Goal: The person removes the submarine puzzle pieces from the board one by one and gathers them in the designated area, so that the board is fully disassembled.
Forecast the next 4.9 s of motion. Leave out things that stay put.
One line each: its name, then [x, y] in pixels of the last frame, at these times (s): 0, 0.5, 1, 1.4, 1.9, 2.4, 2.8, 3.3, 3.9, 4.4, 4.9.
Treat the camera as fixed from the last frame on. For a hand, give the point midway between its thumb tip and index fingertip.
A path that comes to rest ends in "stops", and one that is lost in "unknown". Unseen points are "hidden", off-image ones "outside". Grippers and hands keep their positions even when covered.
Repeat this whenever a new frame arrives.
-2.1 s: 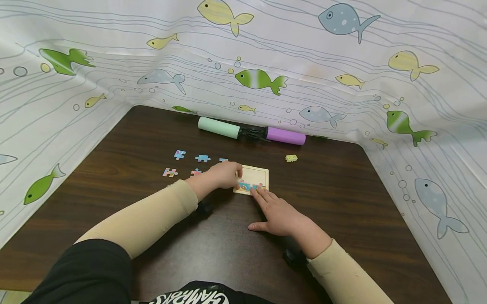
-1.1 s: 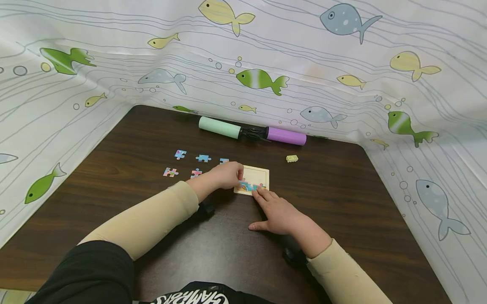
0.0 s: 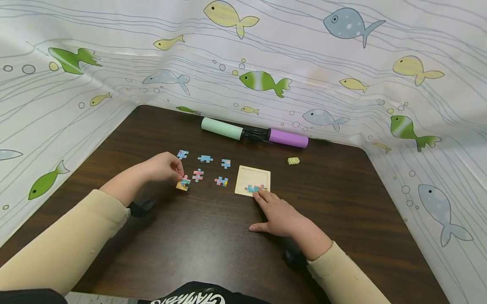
blue and orange corner puzzle piece: [183, 184] [164, 191] stops
teal edge puzzle piece: [253, 188] [253, 188] [253, 188] [253, 188] [253, 188] [255, 189] [254, 190] [254, 190] [252, 189] [221, 189] [192, 191]
left hand: [176, 179] [155, 188] [170, 179] [209, 173] [245, 183] [246, 189] [246, 189] [246, 189] [246, 185] [213, 184] [183, 186]

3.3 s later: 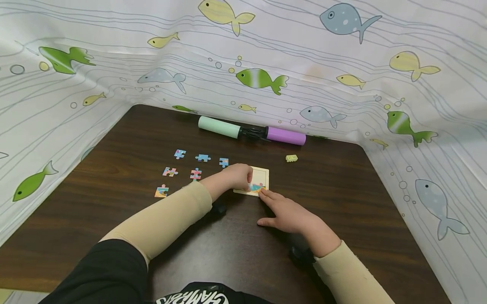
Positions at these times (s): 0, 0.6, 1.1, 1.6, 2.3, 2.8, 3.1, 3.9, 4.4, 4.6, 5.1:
teal edge puzzle piece: [253, 188] [251, 187] [219, 189] [189, 191] stops
left hand: [244, 188] [244, 184] [211, 184] [180, 187] [181, 190] [207, 179] [239, 180] [256, 190] stops

